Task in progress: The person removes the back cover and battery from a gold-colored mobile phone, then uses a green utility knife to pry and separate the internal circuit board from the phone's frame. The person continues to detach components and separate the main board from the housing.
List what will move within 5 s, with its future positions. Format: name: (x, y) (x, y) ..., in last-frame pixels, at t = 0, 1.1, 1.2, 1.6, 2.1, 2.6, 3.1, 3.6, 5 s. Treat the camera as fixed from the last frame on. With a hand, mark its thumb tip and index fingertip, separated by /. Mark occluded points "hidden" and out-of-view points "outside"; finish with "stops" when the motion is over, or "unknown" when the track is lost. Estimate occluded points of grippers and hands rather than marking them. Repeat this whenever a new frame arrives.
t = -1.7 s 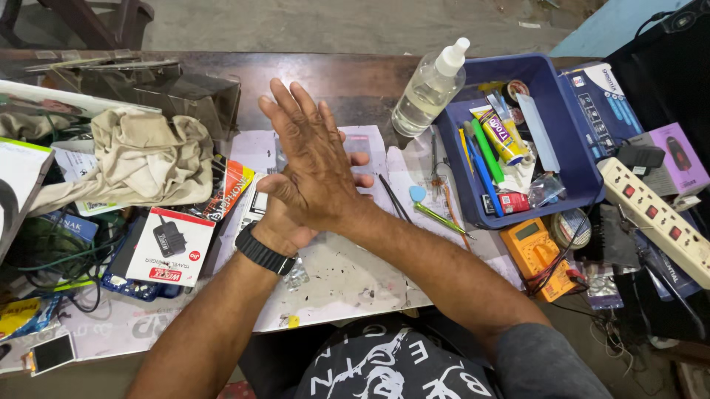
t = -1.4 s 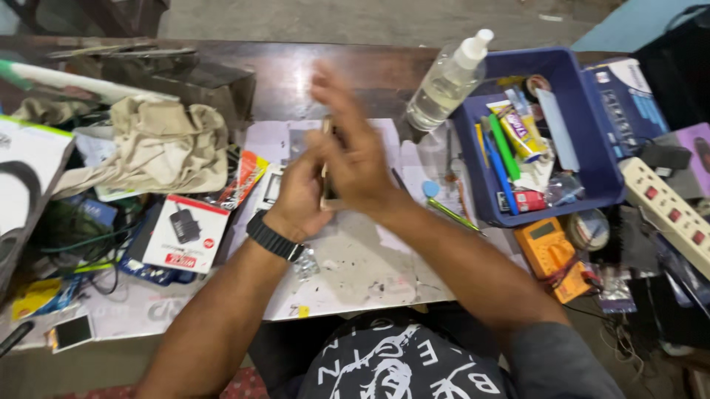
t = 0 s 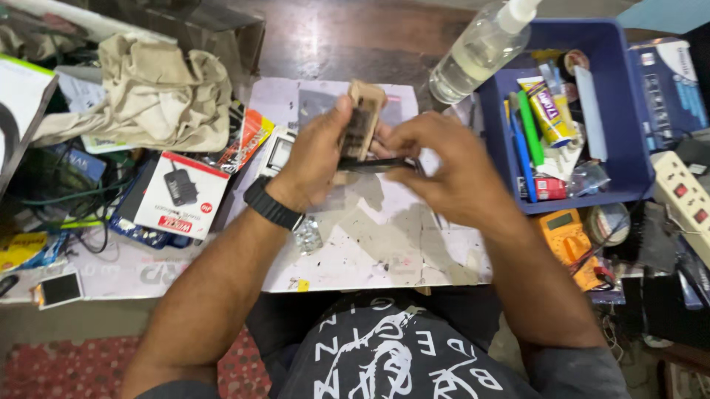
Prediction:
gold mobile phone: (362, 122) (331, 118) (330, 117) (326, 114) (297, 95) (339, 115) (379, 125) (386, 134) (382, 149)
black phone battery: (375, 165) (416, 149) (413, 149) (409, 149) (392, 152) (355, 142) hidden hidden hidden
left hand: (338, 95)/(380, 107) (294, 75)/(369, 78) (293, 73)/(367, 77) (288, 72)/(362, 73) (253, 58)/(323, 51) (343, 91)/(346, 70) (353, 131)/(367, 106) (364, 158)/(370, 137) (368, 169)/(368, 160)
right hand: (392, 175)/(403, 148) (434, 152)/(425, 143) (432, 153)/(421, 144) (430, 149)/(415, 147) (406, 150)/(402, 144) (366, 141)/(374, 110) (400, 148)/(388, 129) (403, 166)/(399, 143) (388, 160)/(402, 117)

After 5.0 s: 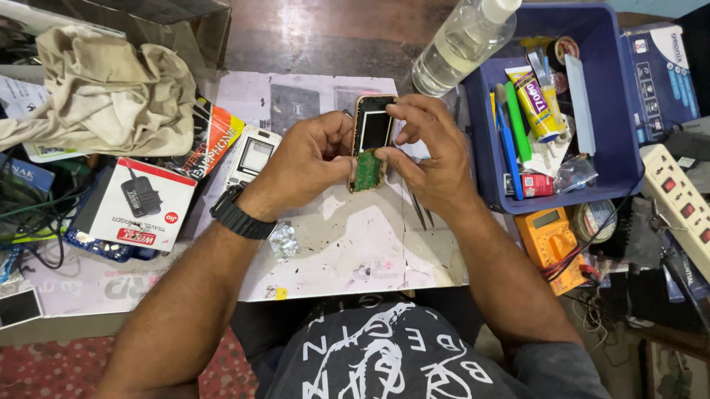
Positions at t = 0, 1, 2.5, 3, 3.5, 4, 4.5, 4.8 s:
gold mobile phone: (371, 143) (364, 128) (375, 120) (379, 132) (368, 131) (371, 153) stops
thin brownish film sheet: hidden (363, 109) hidden hidden (365, 110) (375, 130) (377, 135) (376, 136)
left hand: (356, 164)/(355, 155) (348, 154)/(350, 138) (365, 157)/(366, 125) (366, 159)/(365, 138) (354, 163)/(358, 139) (351, 171)/(366, 148) (353, 169)/(361, 155) (362, 166)/(359, 160)
right hand: (376, 154)/(391, 108) (389, 159)/(396, 155) (380, 165)/(410, 116) (381, 165)/(414, 115) (402, 167)/(421, 129) (384, 160)/(387, 138) (379, 162)/(386, 151) (380, 162)/(385, 153)

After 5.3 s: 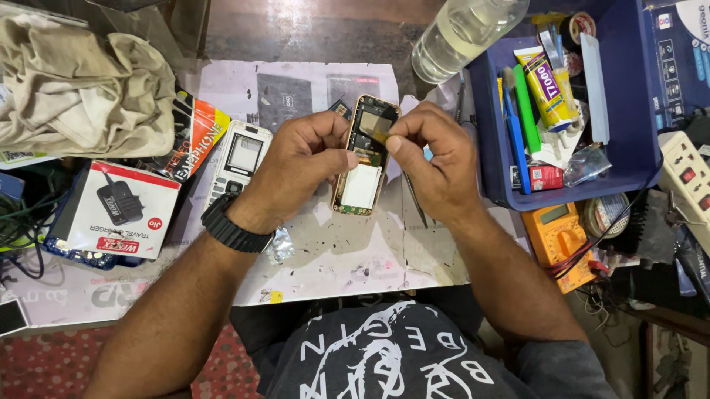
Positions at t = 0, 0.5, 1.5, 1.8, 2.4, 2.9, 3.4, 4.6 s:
gold mobile phone: (365, 156) (362, 165) (351, 151) (362, 146) (371, 157) (379, 167) (387, 176) (381, 147)
thin brownish film sheet: (375, 127) (369, 137) (412, 147) (526, 77) hidden hidden hidden hidden
left hand: (354, 160)/(351, 155) (353, 163)/(368, 138) (341, 134)/(354, 129) (352, 129)/(364, 126) (361, 154)/(374, 127) (367, 167)/(378, 144) (365, 176)/(384, 153) (358, 148)/(368, 119)
right hand: (391, 142)/(395, 141) (396, 141)/(394, 142) (450, 142)/(441, 136) (567, 50)/(525, 57) (516, 64)/(508, 22) (409, 161)/(403, 127) (415, 169)/(410, 138) (407, 169)/(403, 137)

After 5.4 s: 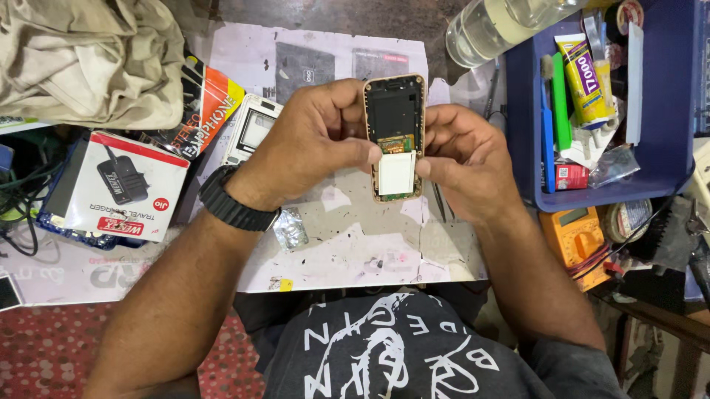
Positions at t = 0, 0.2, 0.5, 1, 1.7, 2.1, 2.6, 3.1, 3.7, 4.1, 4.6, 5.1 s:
gold mobile phone: (395, 137) (389, 121) (373, 84) (370, 88) (365, 100) (361, 94) (371, 87) (375, 85) (388, 91) (393, 101) (403, 115) (406, 119)
left hand: (379, 156)/(395, 117) (372, 138)/(385, 92) (374, 115)/(361, 74) (369, 119)/(367, 79) (373, 107)/(336, 52) (366, 104)/(334, 54) (358, 104)/(364, 72) (362, 97)/(365, 67) (378, 112)/(380, 64) (385, 140)/(382, 34) (392, 165)/(399, 69) (399, 166)/(406, 75)
right hand: (422, 166)/(417, 122) (418, 154)/(432, 102) (388, 151)/(427, 114) (391, 141)/(432, 102) (381, 149)/(421, 116) (386, 147)/(421, 110) (402, 125)/(437, 91) (401, 125)/(440, 98) (431, 113)/(443, 87) (447, 122)/(456, 102) (467, 135)/(484, 113) (437, 136)/(461, 107)

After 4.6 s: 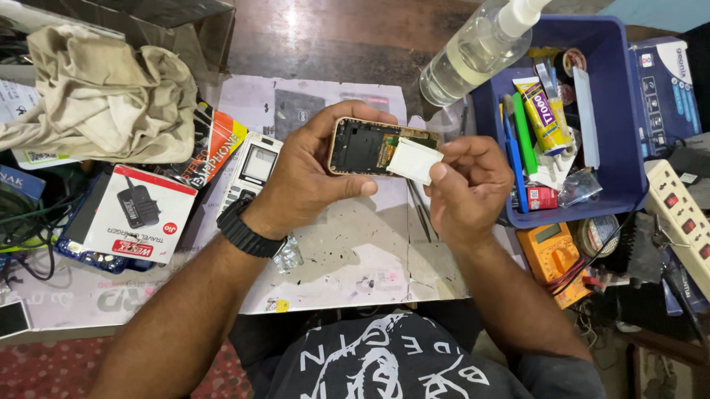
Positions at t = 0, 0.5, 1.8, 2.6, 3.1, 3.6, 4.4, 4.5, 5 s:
gold mobile phone: (384, 150) (387, 153) (394, 160) (404, 156) (393, 153) (373, 147) stops
left hand: (377, 188)/(377, 114) (383, 189)/(383, 118) (389, 198)/(394, 129) (403, 189)/(408, 122) (387, 187)/(386, 119) (362, 164)/(367, 116) (352, 154)/(364, 118) (350, 154)/(364, 118) (343, 146)/(362, 116)
right hand: (438, 164)/(450, 146) (414, 166)/(432, 142) (407, 160)/(412, 146) (412, 165)/(417, 149) (407, 163)/(410, 145) (407, 172)/(419, 148) (409, 174)/(417, 154) stops

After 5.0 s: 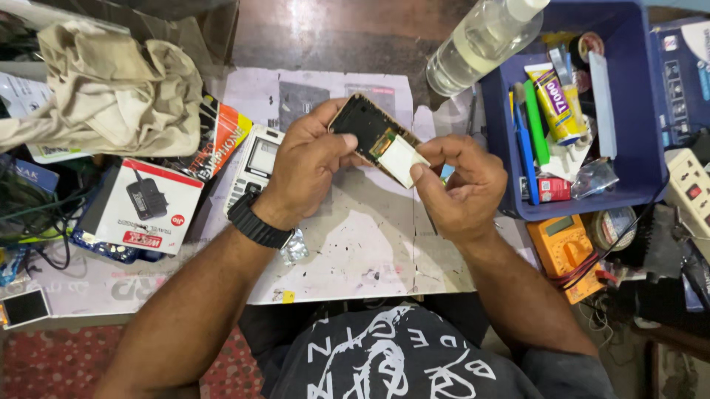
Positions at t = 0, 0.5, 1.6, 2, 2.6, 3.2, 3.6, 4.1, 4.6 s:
gold mobile phone: (376, 139) (375, 142) (389, 156) (390, 166) (358, 143) (361, 139) (365, 139) (370, 136) (326, 91)
green utility knife: (536, 123) (536, 123) (536, 123) (536, 123) (536, 123) (536, 123) (536, 123) (534, 95) (578, 129)
left hand: (350, 138)/(370, 107) (353, 122)/(366, 103) (374, 150)/(381, 130) (376, 152)/(382, 134) (347, 121)/(362, 105) (359, 124)/(374, 108) (367, 137)/(382, 111) (368, 132)/(387, 111) (318, 86)/(335, 58)
right hand: (418, 166)/(425, 149) (413, 164)/(418, 150) (410, 158)/(407, 145) (413, 159)/(406, 140) (476, 174)/(482, 165) (433, 212)/(445, 193) (528, 189)/(536, 173) (538, 122)/(536, 117) (561, 149)/(578, 144)

